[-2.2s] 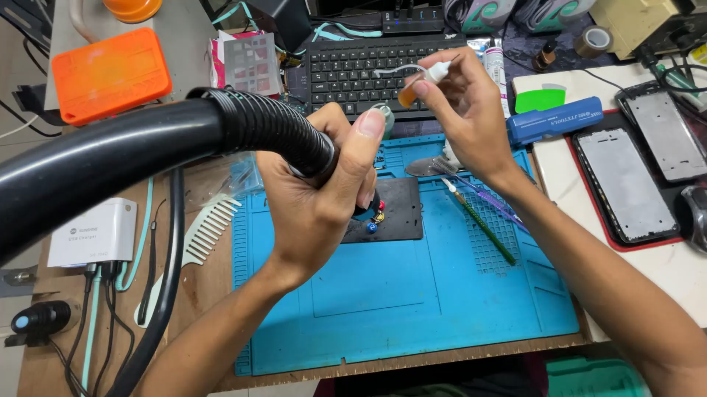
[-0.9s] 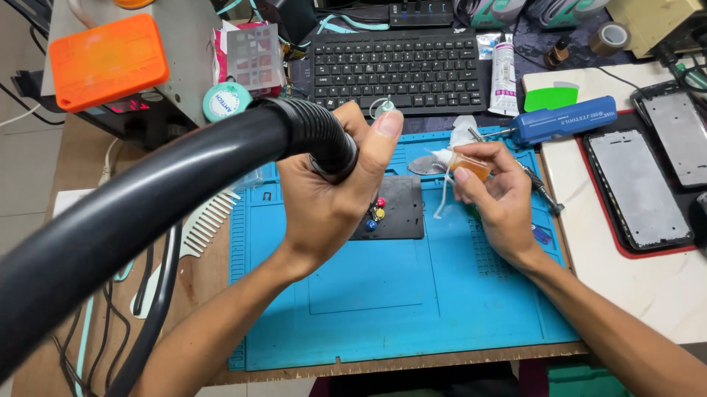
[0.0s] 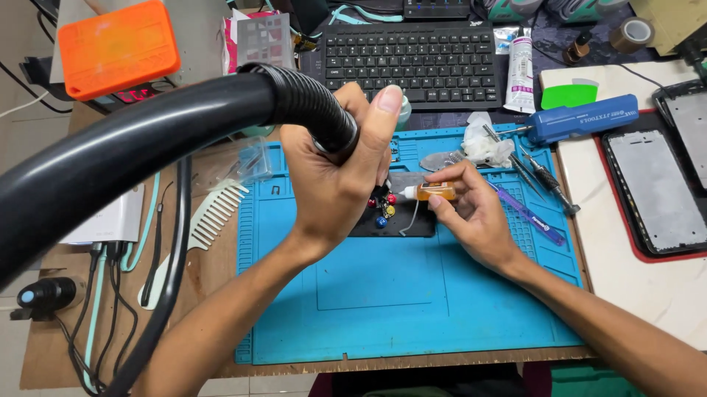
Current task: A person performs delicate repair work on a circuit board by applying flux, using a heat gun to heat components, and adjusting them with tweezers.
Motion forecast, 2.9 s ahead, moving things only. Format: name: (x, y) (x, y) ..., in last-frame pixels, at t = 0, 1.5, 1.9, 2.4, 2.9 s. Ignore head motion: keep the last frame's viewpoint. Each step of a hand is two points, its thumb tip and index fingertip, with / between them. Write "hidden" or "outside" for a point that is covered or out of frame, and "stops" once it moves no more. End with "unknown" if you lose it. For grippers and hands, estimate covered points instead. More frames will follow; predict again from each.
small amber flux bottle with white tip: (432, 192) (413, 187) stops
right hand: (432, 199)/(431, 181) (409, 192)/(411, 180) (409, 192)/(410, 180) (408, 193)/(411, 181) (413, 190)/(416, 182)

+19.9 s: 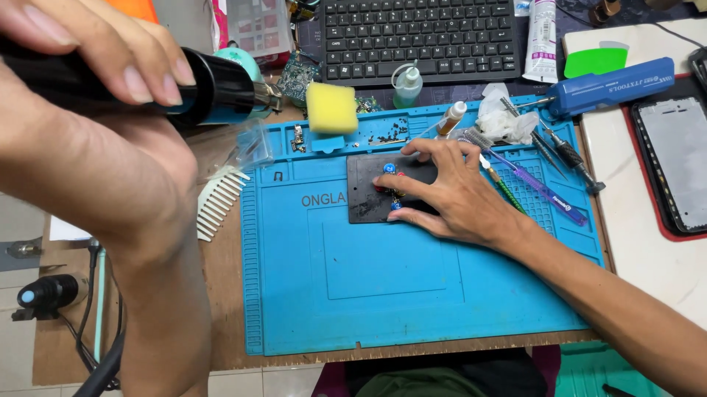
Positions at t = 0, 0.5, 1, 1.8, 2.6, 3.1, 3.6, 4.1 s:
black heat gun with hose: hidden hidden (235, 113) (221, 117) (224, 118) (241, 117) (339, 142) (323, 128)
small amber flux bottle with white tip: (451, 119) (451, 119) (451, 119) (451, 119) (451, 119) (451, 119) (447, 134) (431, 183)
right hand: (393, 218)/(378, 182) (390, 221)/(372, 183) (391, 223)/(383, 165) (386, 244)/(387, 206) (387, 242)/(388, 197) (418, 194)/(441, 157) (440, 139)/(452, 122) (426, 194)/(415, 175)

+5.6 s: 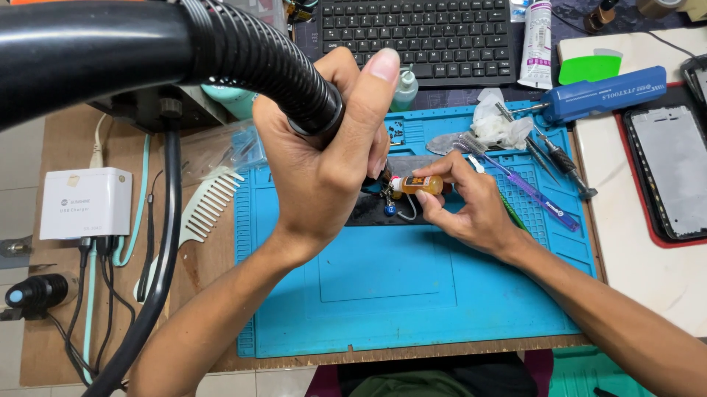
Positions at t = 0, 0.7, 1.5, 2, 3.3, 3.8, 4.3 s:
small amber flux bottle with white tip: (420, 185) (419, 186) (427, 185) (427, 185) (424, 184) (436, 180) (434, 195)
right hand: (420, 194)/(418, 174) (419, 195)/(416, 175) (427, 194)/(429, 177) (425, 195)/(427, 177) (423, 196)/(425, 176) (434, 189)/(436, 172) (431, 200)/(429, 185)

